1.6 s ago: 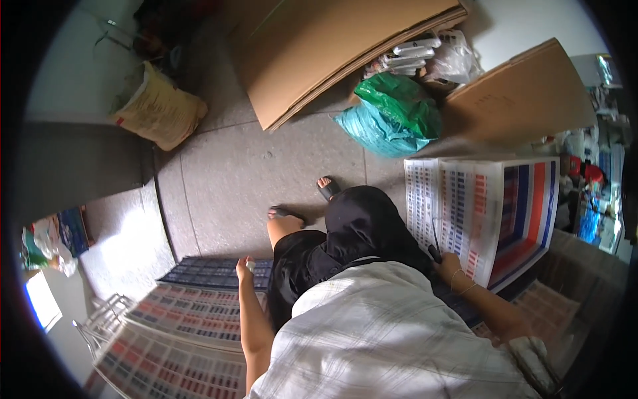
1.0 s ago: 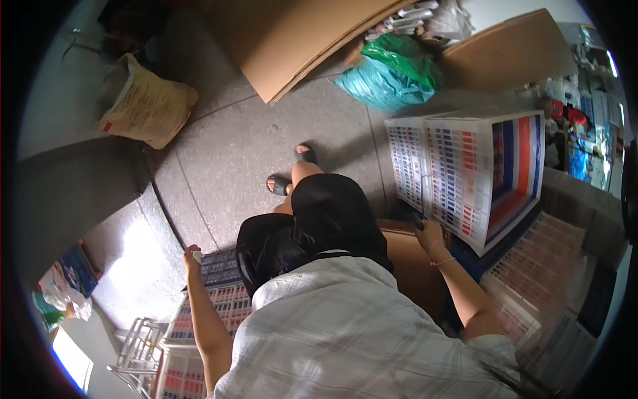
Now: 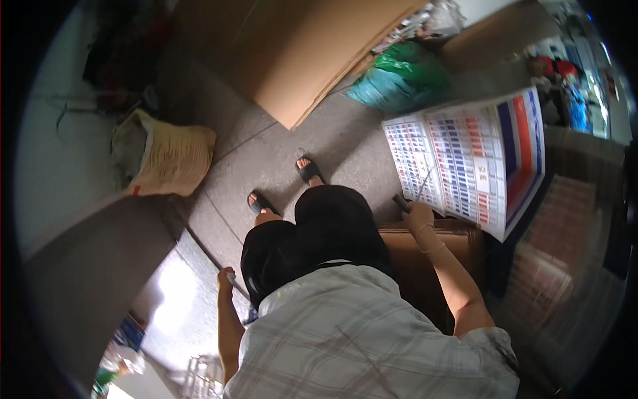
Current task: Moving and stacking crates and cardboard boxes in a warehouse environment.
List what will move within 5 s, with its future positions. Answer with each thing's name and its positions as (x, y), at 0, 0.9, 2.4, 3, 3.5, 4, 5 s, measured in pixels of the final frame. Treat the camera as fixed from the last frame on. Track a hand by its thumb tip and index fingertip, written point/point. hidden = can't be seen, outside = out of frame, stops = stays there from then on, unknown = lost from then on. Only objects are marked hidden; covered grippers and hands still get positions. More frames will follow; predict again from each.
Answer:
metal pulling hook with black handle: (412, 202) (382, 232) (384, 170) (394, 204) (460, 168) (486, 177) (477, 195)
white plastic crate with striped liner: (485, 160) (496, 162) (501, 163) (500, 165) (502, 166) (502, 166) (507, 173)
white plastic crate with striped liner: (407, 158) (407, 162) (405, 166) (405, 169) (406, 182) (406, 182) hidden
crumpled white tissue: (231, 278) (170, 242) hidden hidden hidden hidden hidden
left hand: (229, 269)/(230, 269) (177, 227)/(177, 222) (358, 155)/(356, 153) (372, 197)/(371, 191) (454, 162)/(454, 153) (484, 176)/(485, 166) (480, 195)/(481, 189)
right hand: (405, 213)/(408, 212) (366, 237)/(369, 238) (351, 153)/(355, 160) (367, 200)/(372, 200) (462, 274)/(466, 278) (474, 286)/(475, 288) (488, 227)/(488, 227)

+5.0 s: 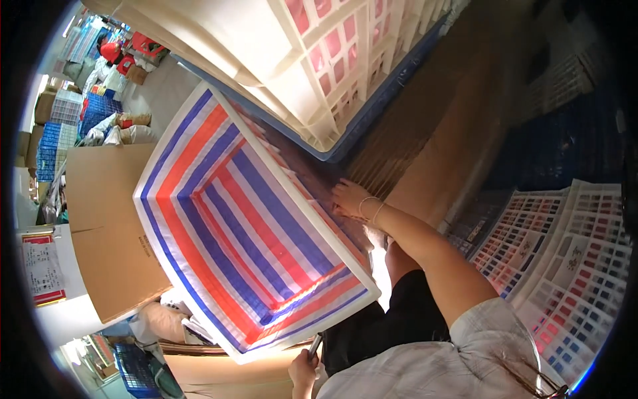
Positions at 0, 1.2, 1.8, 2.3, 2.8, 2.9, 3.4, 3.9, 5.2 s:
metal pulling hook with black handle: (315, 345) (349, 347) (342, 364) (345, 379) (399, 387) (399, 390) outside outside outside
white plastic crate with striped liner: (254, 229) (242, 280) (233, 340) (241, 384) outside outside outside outside outside
white plastic crate with striped liner: hidden hidden (344, 266) (324, 291) (336, 299) (344, 306) (366, 346) (385, 377) (465, 393)
crumpled white tissue: hidden hidden outside outside outside outside (463, 388) (515, 380) (535, 381)
left hand: (315, 358)/(310, 361) (359, 361)/(355, 358) outside/(298, 398) outside outside outside (461, 388)/(460, 388) (516, 382)/(517, 380) (530, 385)/(530, 383)
right hand: (335, 212)/(335, 202) (363, 359)/(357, 353) (354, 368)/(350, 366) (358, 384)/(352, 381) (406, 391)/(409, 388) (404, 394)/(408, 390) outside/(414, 397) outside outside

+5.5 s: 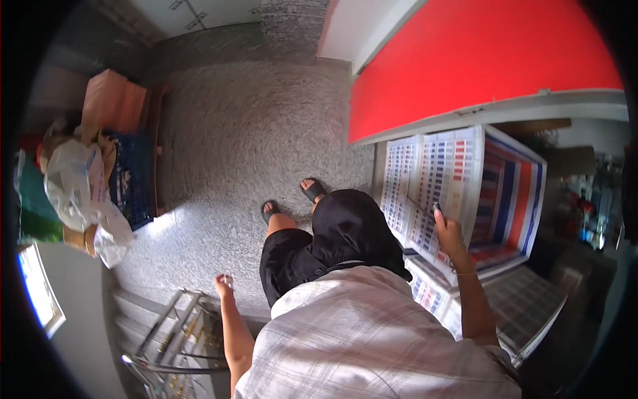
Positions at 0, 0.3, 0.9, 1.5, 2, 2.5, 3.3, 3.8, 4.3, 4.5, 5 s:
metal pulling hook with black handle: (435, 211) (418, 222) (333, 273) (322, 286) (325, 321) (287, 333) (206, 239) hidden hidden hidden (161, 133)
white plastic crate with striped liner: (480, 199) (466, 209) (447, 217) (447, 219) (446, 222) (414, 246) (348, 209) hidden hidden hidden (261, 163)
white plastic crate with striped liner: (401, 188) (386, 193) (359, 196) (360, 195) (350, 216) (321, 242) (258, 198) hidden hidden hidden (222, 124)
crumpled white tissue: (228, 281) (168, 259) (177, 234) (145, 206) (218, 258) (182, 252) (72, 156) (63, 70) (67, 53) (62, 56) (122, 59)
left hand: (222, 271)/(225, 268) (166, 251)/(167, 247) (174, 227)/(173, 220) (143, 192)/(149, 193) (222, 246)/(222, 234) (178, 244)/(179, 238) (66, 143)/(61, 137) (57, 69)/(59, 68) unknown
right hand: (440, 214)/(440, 227) (421, 221)/(422, 238) (316, 281)/(326, 290) (302, 292)/(315, 300) (305, 329)/(318, 334) (267, 335)/(282, 342) (205, 244)/(213, 237) (187, 108)/(198, 102) (206, 67)/(221, 62) (217, 87)/(233, 83) (155, 127)/(155, 149)

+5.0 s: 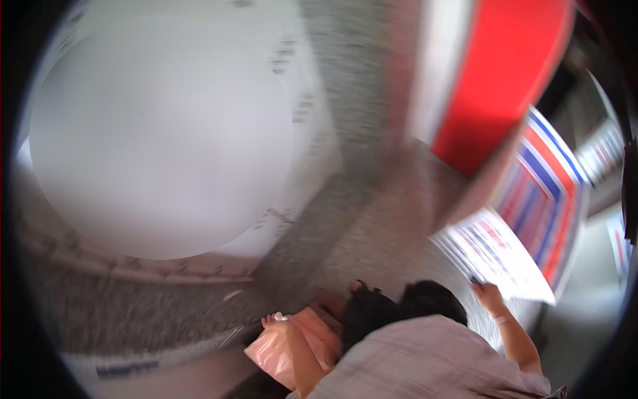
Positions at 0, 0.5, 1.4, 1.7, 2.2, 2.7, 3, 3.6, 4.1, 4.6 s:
metal pulling hook with black handle: (476, 282) (481, 309) (444, 278) (468, 279) (478, 284) (485, 279) (490, 274) (499, 268) (507, 261) (518, 238)
white plastic crate with striped liner: (528, 214) (541, 215) (542, 196) stops
white plastic crate with striped liner: (461, 249) (485, 263) (469, 254) stops
crumpled white tissue: (280, 317) (338, 280) hidden hidden hidden hidden hidden hidden hidden hidden
left hand: (263, 322)/(260, 322) (334, 271)/(326, 266) (306, 193)/(310, 187) (421, 238)/(424, 235) (477, 250)/(475, 245) (488, 257)/(486, 253) (496, 257)/(495, 253) (504, 249)/(502, 245) (507, 258)/(505, 254) (491, 236)/(494, 219)
right hand: (471, 285)/(478, 295) (470, 317)/(474, 324) (436, 277)/(443, 286) (452, 282)/(454, 290) (473, 296)/(469, 297) (483, 284)/(481, 281) (487, 278)/(485, 275) (487, 276)/(486, 275) (487, 275)/(486, 272) (518, 250)/(516, 240)

